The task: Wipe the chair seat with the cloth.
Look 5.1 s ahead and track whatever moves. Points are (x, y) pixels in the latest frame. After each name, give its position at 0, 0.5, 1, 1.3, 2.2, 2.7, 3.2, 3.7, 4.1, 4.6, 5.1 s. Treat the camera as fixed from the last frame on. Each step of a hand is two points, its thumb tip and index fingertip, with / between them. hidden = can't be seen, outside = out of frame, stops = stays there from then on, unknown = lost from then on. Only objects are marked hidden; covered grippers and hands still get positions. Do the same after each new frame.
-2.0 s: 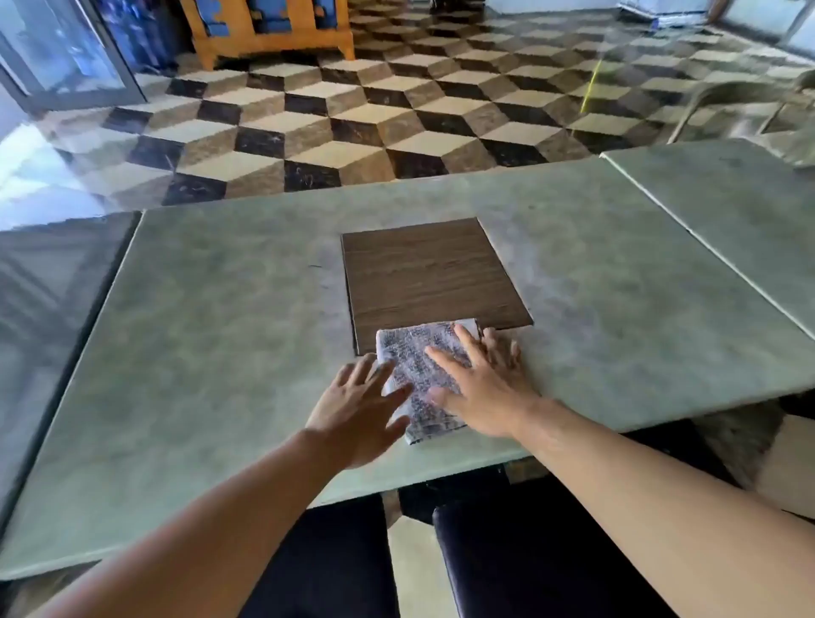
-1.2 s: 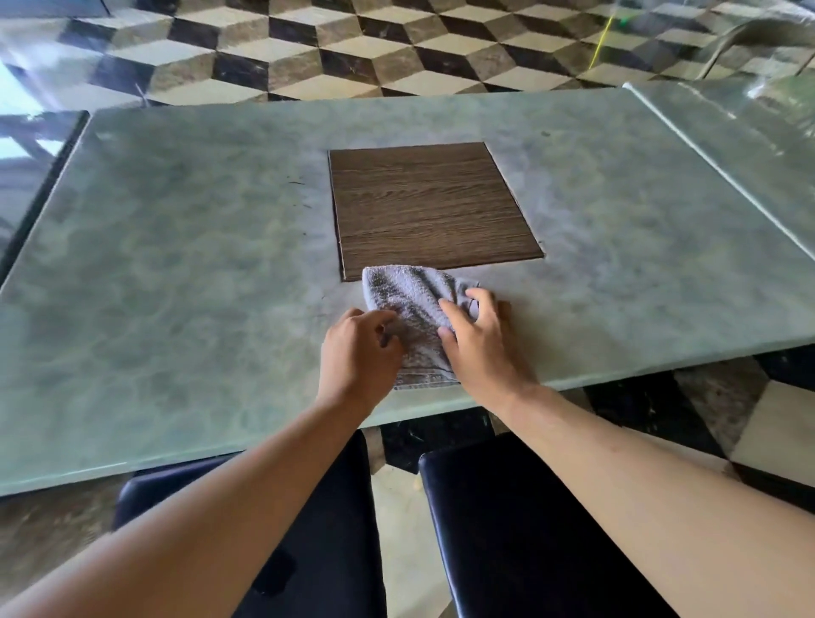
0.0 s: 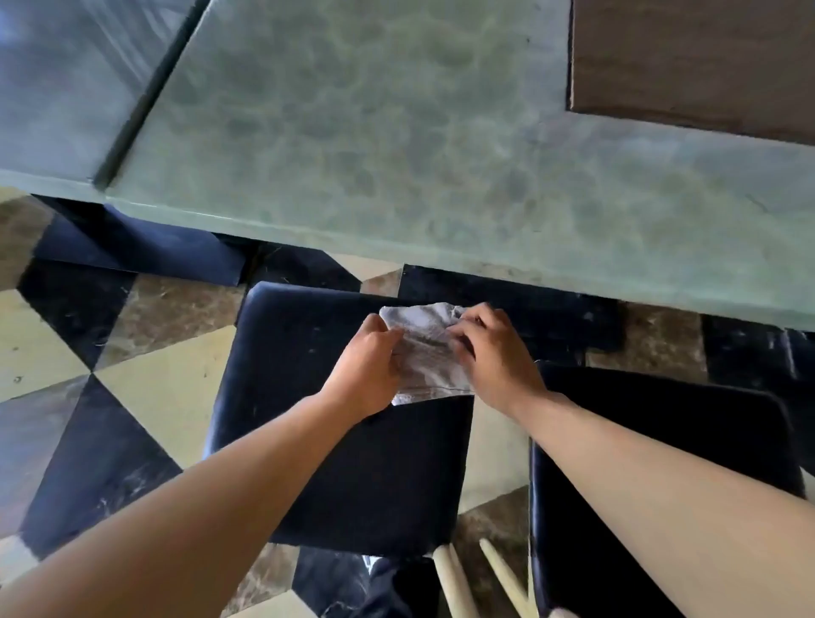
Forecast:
grey cleaning cloth: (427, 353) (434, 334) (436, 331) (434, 330) (402, 317) (433, 317) (274, 303) (288, 306) (432, 324) (434, 400) (299, 346)
left hand: (392, 357)/(401, 355) (405, 345)/(398, 320) (339, 361)/(303, 317) (340, 361)/(300, 321) (342, 364)/(304, 320) (290, 373)/(274, 329) (284, 369)/(263, 329) (276, 378)/(259, 342) (296, 360)/(277, 335) (233, 397)/(218, 387) (241, 432)/(228, 424)
right hand: (454, 340)/(454, 331) (442, 341)/(454, 322) (409, 340)/(425, 303) (404, 339)/(416, 304) (377, 316)/(386, 290) (410, 308)/(425, 294) (238, 301)/(252, 289) (266, 309)/(266, 289) (413, 331)/(419, 306) (405, 425)/(409, 382) (264, 375)/(263, 337)

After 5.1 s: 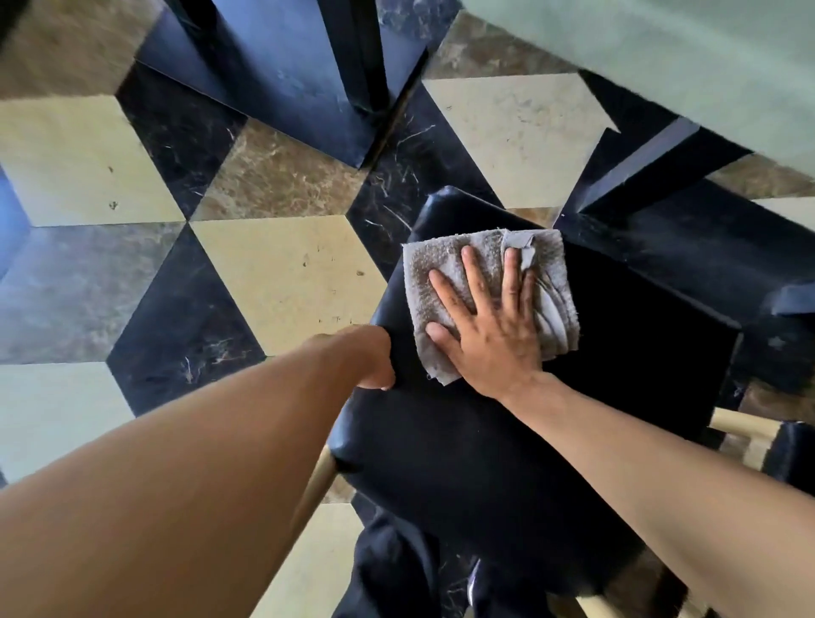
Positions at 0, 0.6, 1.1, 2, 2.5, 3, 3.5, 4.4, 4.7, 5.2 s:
grey cleaning cloth: (489, 299) (432, 292) (452, 231) (374, 396) (414, 279) (482, 223) (605, 286) (675, 419) (653, 474) (599, 521)
left hand: (387, 383)/(372, 367) (359, 288)/(369, 246) (318, 324)/(316, 282) (294, 355)/(309, 317) (313, 338)/(323, 300) (330, 309)/(343, 275) (355, 303)/(371, 263) (594, 379)/(625, 327) (570, 436)/(611, 379) (549, 430)/(608, 380)
right hand: (432, 322)/(441, 270) (378, 338)/(376, 295) (394, 262)/(404, 251) (342, 459)/(328, 429) (369, 313)/(385, 297) (446, 216)/(457, 189) (564, 281)/(586, 248) (663, 431)/(703, 417) (621, 496)/(667, 455) (614, 614)/(568, 566)

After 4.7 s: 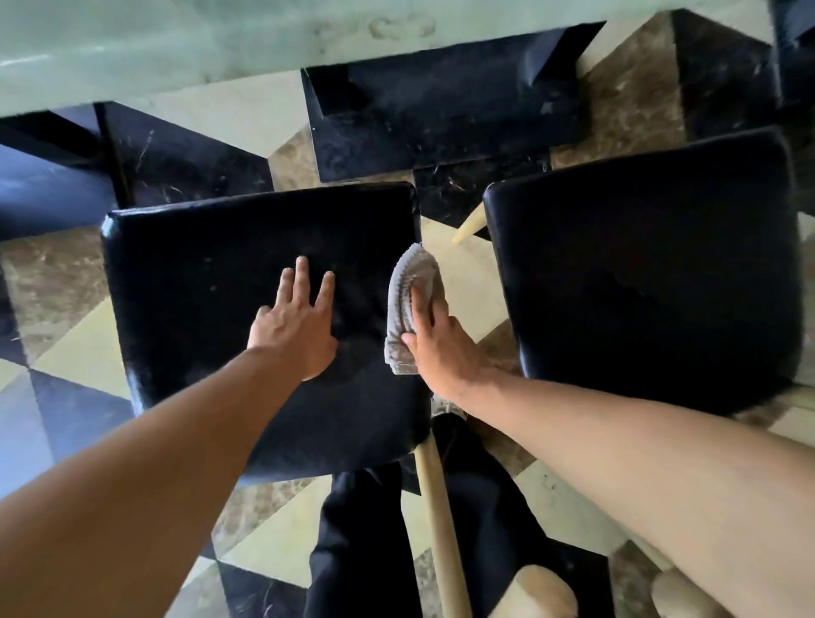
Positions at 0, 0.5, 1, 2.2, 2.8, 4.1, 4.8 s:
grey cleaning cloth: (413, 306) (404, 364) (382, 376) (342, 404) (293, 407) (223, 403) (178, 393)
left hand: (324, 328)/(326, 264) (310, 334)/(325, 267) (289, 345)/(288, 277) (175, 350)/(174, 282) (167, 351)/(174, 287) (45, 454)/(46, 428) (84, 455)/(100, 443)
right hand: (401, 338)/(414, 285) (447, 417)/(396, 411) (392, 443)/(355, 443) (381, 450)/(360, 472) (318, 475)/(262, 475) (248, 470)/(197, 477) (211, 467)/(160, 457)

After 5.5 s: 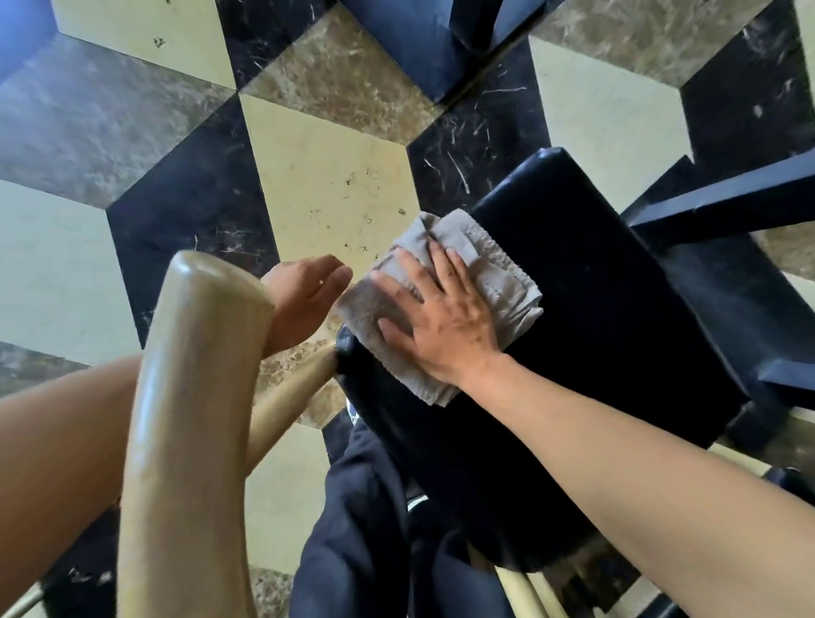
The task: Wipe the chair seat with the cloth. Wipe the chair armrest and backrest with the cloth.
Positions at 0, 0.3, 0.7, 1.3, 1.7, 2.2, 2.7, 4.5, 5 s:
grey cleaning cloth: (441, 299) (463, 266) (537, 200) (665, 344) (683, 422) (613, 502) outside outside outside
left hand: (347, 266)/(342, 278) (352, 242)/(350, 254) (423, 219)/(428, 211) (634, 310)/(630, 289) (639, 432)/(653, 402) (562, 471)/(544, 444) (584, 569)/(556, 535) (561, 542)/(541, 523) (514, 546)/(492, 522)
right hand: (385, 314)/(386, 270) (405, 254)/(426, 248) (504, 180)/(510, 163) (654, 310)/(687, 288) (673, 406)/(727, 402) (605, 532)/(642, 470) outside outside outside

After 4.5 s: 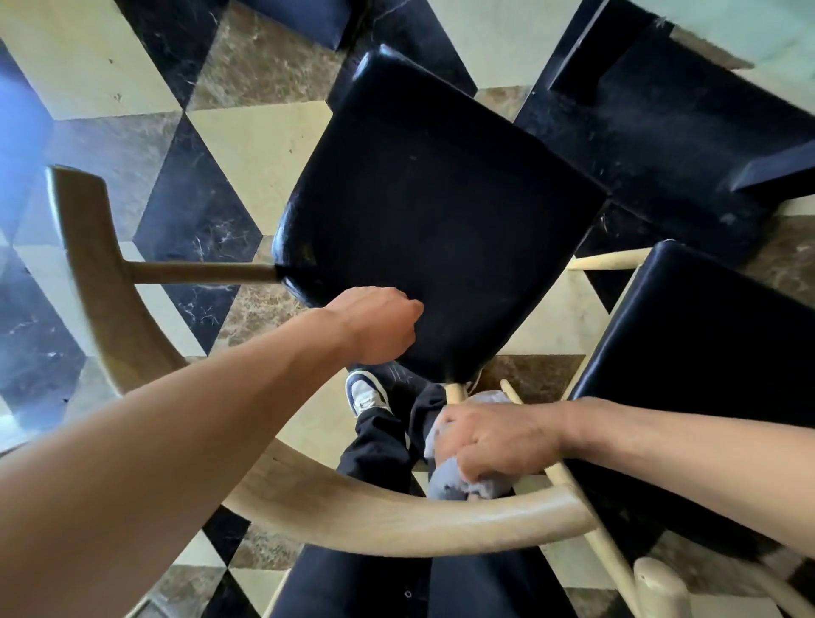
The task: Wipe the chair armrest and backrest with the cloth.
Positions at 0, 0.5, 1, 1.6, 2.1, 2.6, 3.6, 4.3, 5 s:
grey cleaning cloth: (466, 452) (444, 402) (437, 431) (159, 266) (163, 268) (167, 271) (145, 278) (53, 252) (66, 272)
left hand: (405, 318)/(404, 317) (378, 330)/(375, 327) (319, 281)/(324, 277) (114, 182)/(131, 158) (163, 183)/(181, 171) (98, 90)/(140, 130) (47, 57)/(109, 143) outside/(71, 257) outside/(70, 307)
right hand: (460, 472)/(456, 482) (440, 398)/(456, 408) (403, 399)/(426, 396) (143, 207)/(119, 231) unknown

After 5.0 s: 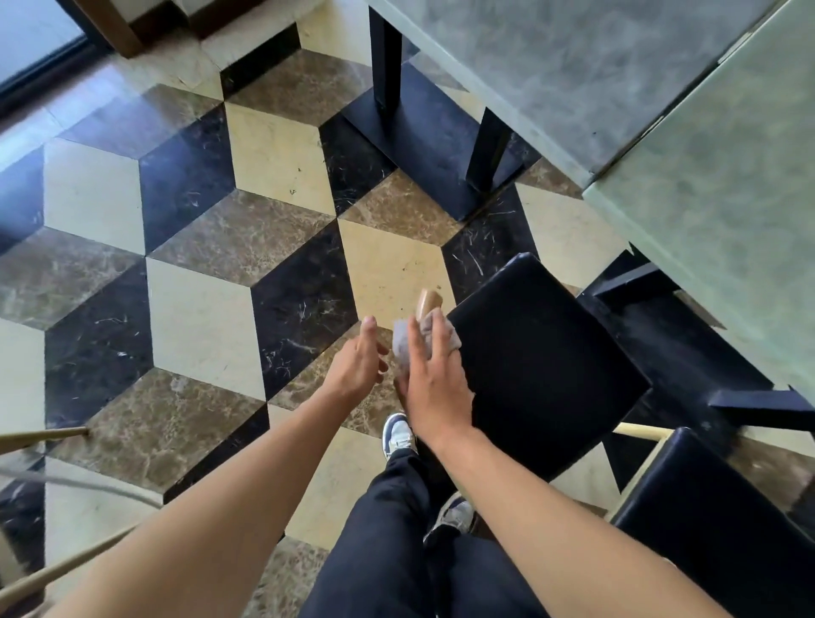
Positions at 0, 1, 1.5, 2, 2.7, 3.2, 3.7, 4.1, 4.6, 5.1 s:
grey cleaning cloth: (424, 342) (668, 577) (585, 559) (482, 502) (409, 311) (486, 324) outside outside outside outside
left hand: (368, 314)/(392, 356) (473, 470)/(455, 436) (433, 450)/(436, 463) (406, 406)/(422, 432) (369, 323)/(387, 337) (408, 322)/(410, 334) (710, 565)/(710, 582) outside (760, 606)/outside (756, 588)/(712, 589)
right hand: (401, 374)/(417, 320) (650, 606)/(614, 548) (541, 574)/(528, 506) (440, 497)/(458, 433) (394, 314)/(443, 288) (519, 303)/(513, 304) outside outside outside outside

